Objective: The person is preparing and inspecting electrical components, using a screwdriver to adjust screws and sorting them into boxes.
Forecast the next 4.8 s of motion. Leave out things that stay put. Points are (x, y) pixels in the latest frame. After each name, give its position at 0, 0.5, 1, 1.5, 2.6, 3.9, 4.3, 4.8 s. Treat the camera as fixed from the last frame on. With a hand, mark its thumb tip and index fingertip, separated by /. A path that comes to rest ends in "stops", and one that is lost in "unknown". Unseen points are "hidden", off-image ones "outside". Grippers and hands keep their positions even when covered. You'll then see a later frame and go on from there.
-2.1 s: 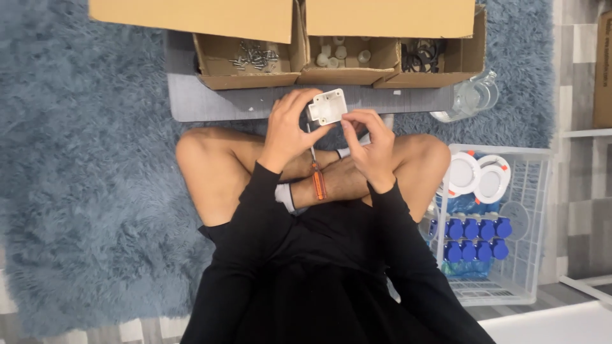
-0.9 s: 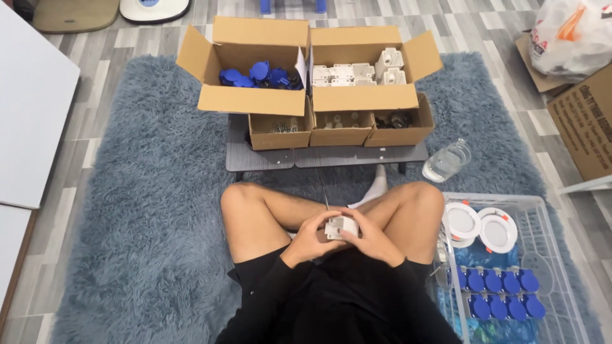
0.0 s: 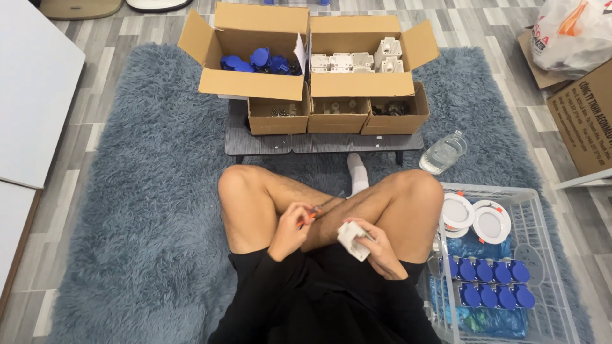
white plastic socket housing: (354, 240) (348, 246) (369, 247) (417, 250) (384, 236) hidden (391, 194) hidden
orange-handled screwdriver: (314, 214) (335, 239) (372, 247) (416, 252) (390, 215) (400, 166) stops
low gray folding table: (323, 141) (323, 141) (323, 141) (323, 141) (340, 151) (328, 135) stops
left hand: (315, 220)/(305, 225) (330, 256)/(318, 264) (304, 246)/(304, 249) (301, 203)/(297, 196) (310, 161)/(315, 159) (284, 186)/(281, 184) (276, 165)/(274, 165) (267, 168)/(268, 170)
right hand: (353, 239)/(346, 227) (353, 242)/(333, 223) (376, 242)/(361, 234) (420, 246)/(410, 232) (391, 231)/(372, 234) (380, 179)/(383, 177) (371, 181)/(374, 192) (371, 186)/(375, 187)

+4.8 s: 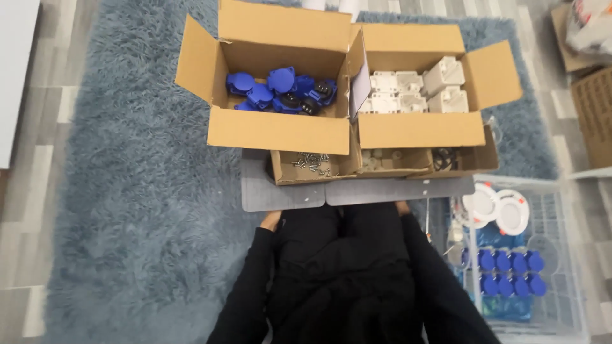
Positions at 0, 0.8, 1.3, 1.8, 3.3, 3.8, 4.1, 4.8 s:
white plastic socket housing: hidden hidden hidden (400, 235) (353, 238) (354, 226) (358, 235) (358, 246)
left hand: (263, 192)/(263, 186) (282, 209)/(277, 195) (279, 176)/(275, 172) (314, 234)/(286, 213) (362, 260)/(351, 236) (360, 244)/(349, 214) (369, 257)/(356, 217) (354, 242)/(354, 226)
right hand: (381, 199)/(383, 195) (373, 192)/(371, 190) (394, 214)/(407, 201) (406, 240)/(403, 221) (358, 268)/(365, 228) (363, 251)/(367, 226) (380, 245)/(368, 216) (361, 263)/(361, 224)

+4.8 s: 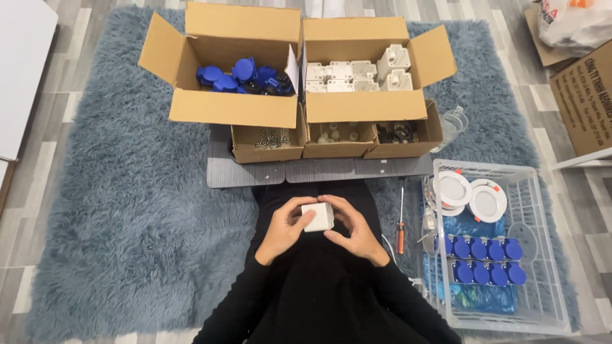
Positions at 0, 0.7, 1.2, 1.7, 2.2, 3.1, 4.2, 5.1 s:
white plastic socket housing: (318, 216) (320, 215) (321, 212) (321, 210) (322, 211) (320, 205) (323, 209) (356, 101)
left hand: (314, 213)/(316, 201) (319, 225)/(314, 196) (320, 229)/(315, 196) (319, 224)/(316, 197) (323, 224)/(320, 198) (319, 223)/(315, 193) (322, 224)/(318, 195) (334, 229)/(334, 209)
right hand: (321, 233)/(321, 196) (321, 232)/(327, 194) (329, 221)/(329, 190) (327, 223)/(329, 190) (328, 224)/(329, 193) (326, 222)/(327, 185) (329, 217)/(327, 189) (360, 122)/(361, 95)

